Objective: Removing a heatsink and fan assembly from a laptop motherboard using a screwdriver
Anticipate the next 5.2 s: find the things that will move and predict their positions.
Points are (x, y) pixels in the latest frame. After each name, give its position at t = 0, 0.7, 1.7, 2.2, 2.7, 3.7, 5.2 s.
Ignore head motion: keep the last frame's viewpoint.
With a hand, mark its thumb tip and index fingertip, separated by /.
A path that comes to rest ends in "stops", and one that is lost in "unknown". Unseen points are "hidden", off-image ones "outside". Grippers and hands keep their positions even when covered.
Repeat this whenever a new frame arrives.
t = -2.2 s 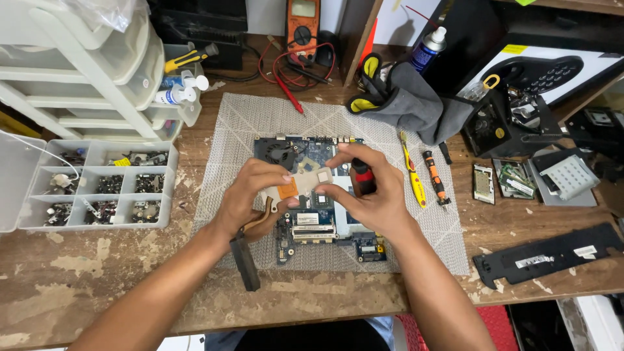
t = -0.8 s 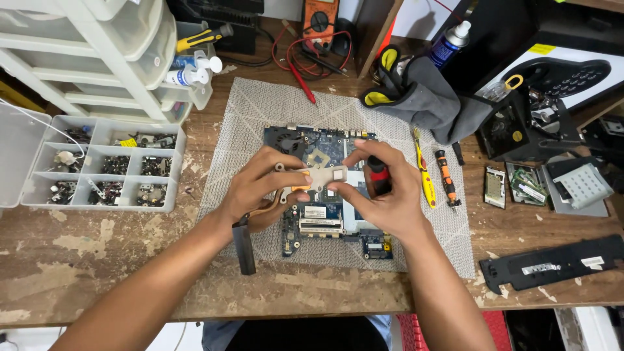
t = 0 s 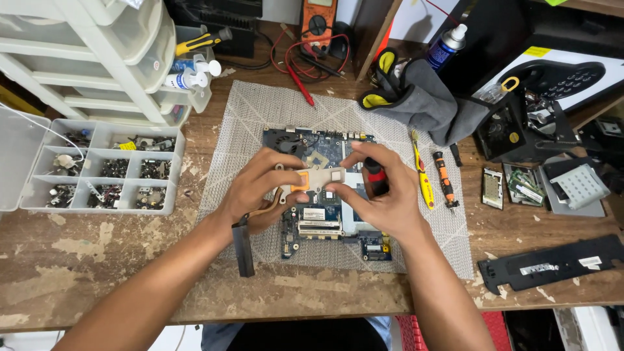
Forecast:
heatsink with copper pipe and black fins: (291, 184) (286, 185) (275, 160) (275, 158) (284, 165) (290, 172) (280, 165)
blue laptop motherboard: (323, 196) (323, 196) (323, 196) (321, 171) (316, 140) stops
yellow toothbrush: (422, 174) (422, 174) (422, 174) (422, 174) (422, 174) (420, 175) (303, 186)
left hand: (305, 193)/(308, 180) (303, 190)/(309, 173) (280, 157)/(299, 154) (280, 153)/(295, 150) (290, 163)/(288, 161) (301, 173)/(296, 188) (268, 164)/(299, 166)
right hand: (331, 179)/(354, 140) (328, 179)/(351, 140) (356, 213)/(350, 165) (339, 223)/(321, 182) (325, 195)/(321, 158) (415, 161)/(414, 155) (319, 197)/(317, 198)

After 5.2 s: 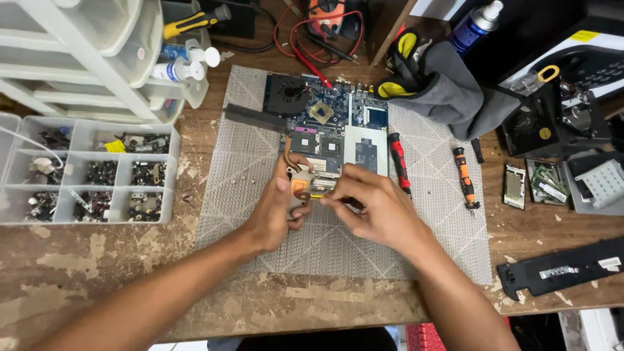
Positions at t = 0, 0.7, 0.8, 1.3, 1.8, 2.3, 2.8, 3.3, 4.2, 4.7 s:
heatsink with copper pipe and black fins: (294, 172) (298, 173) (297, 176) (300, 173) (299, 175) (299, 175) (298, 178) (306, 178) (308, 175) (306, 171)
yellow toothbrush: (322, 197) (314, 195) (319, 201) (313, 194) (307, 206) (305, 209) (303, 209) (313, 209) (324, 210) (328, 190)
left hand: (282, 175)/(313, 170) (279, 174)/(316, 169) (277, 176)/(312, 173) (280, 175)/(317, 169) (281, 175)/(316, 172) (280, 176)/(316, 171) (281, 178)/(318, 172) (287, 181)/(323, 175) (288, 176)/(324, 175) (302, 186)/(326, 152)
right hand: (336, 206)/(335, 208) (325, 202)/(326, 205) (332, 206)/(332, 210) (324, 201)/(322, 201) (327, 209)/(322, 212) (327, 213)/(323, 214) (322, 216)/(320, 218) (331, 213)/(329, 214) (334, 210)/(335, 214) (330, 193)/(331, 195)

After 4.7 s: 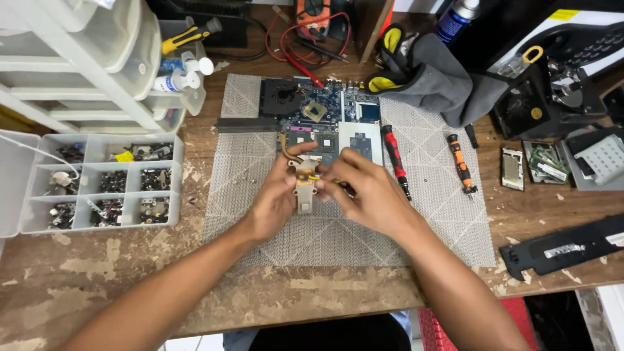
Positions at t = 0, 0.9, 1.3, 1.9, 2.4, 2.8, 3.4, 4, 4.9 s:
heatsink with copper pipe and black fins: (299, 165) (292, 156) (292, 157) (290, 155) (286, 157) (289, 156) (288, 153) (291, 155) (310, 170)
yellow toothbrush: (317, 178) (339, 178) (334, 183) (340, 175) (356, 171) (357, 173) (347, 182) (338, 172) (345, 172)
left hand: (295, 179)/(317, 147) (320, 189)/(304, 139) (318, 191)/(301, 145) (321, 198)/(296, 144) (319, 193)/(294, 145) (313, 194)/(294, 144) (310, 194)/(295, 137) (314, 194)/(298, 137) (331, 211)/(331, 150)
right hand: (325, 185)/(325, 187) (333, 182)/(332, 180) (337, 187)/(330, 185) (337, 179)/(332, 177) (347, 171)/(347, 169) (348, 175)/(348, 174) (342, 187)/(334, 183) (335, 176)/(330, 173) (340, 173)/(334, 172)

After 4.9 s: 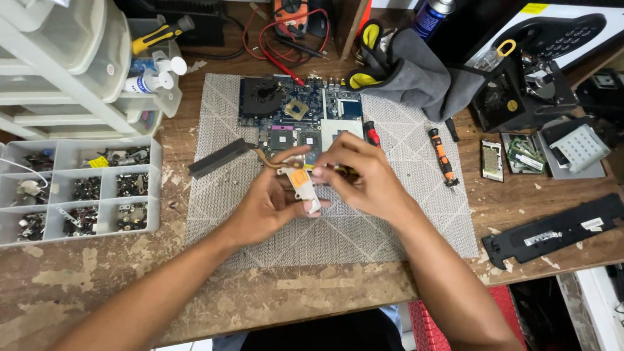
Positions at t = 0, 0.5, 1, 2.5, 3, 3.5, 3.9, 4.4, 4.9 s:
heatsink with copper pipe and black fins: (290, 168) (294, 173) (299, 177) (300, 178) (300, 180) (297, 179) stops
yellow toothbrush: (326, 169) (327, 176) (323, 177) (342, 169) (345, 174) (334, 180) (334, 178) (341, 182) (328, 191)
left hand: (312, 209)/(310, 147) (312, 211)/(318, 157) (310, 216)/(323, 170) (310, 210)/(321, 174) (311, 211)/(321, 177) (310, 208)/(318, 173) stops
right hand: (320, 170)/(315, 169) (319, 182)/(312, 180) (317, 181)/(310, 180) (333, 175)/(327, 171) (340, 179)/(332, 174) (329, 187)/(320, 182) (331, 182)/(323, 178) (334, 188)/(326, 183) (324, 198)/(315, 194)

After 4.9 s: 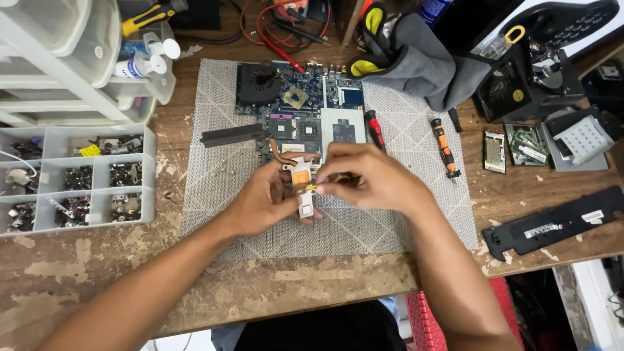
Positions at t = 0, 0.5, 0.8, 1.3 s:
yellow toothbrush: (330, 182) (328, 184) (328, 189) (342, 185)
left hand: (303, 206)/(318, 162) (295, 204)/(319, 163) (288, 195)/(316, 163) (295, 179)/(310, 167)
right hand: (325, 190)/(316, 186) (323, 191)/(313, 188) (325, 195)/(314, 192) (334, 195)/(331, 192)

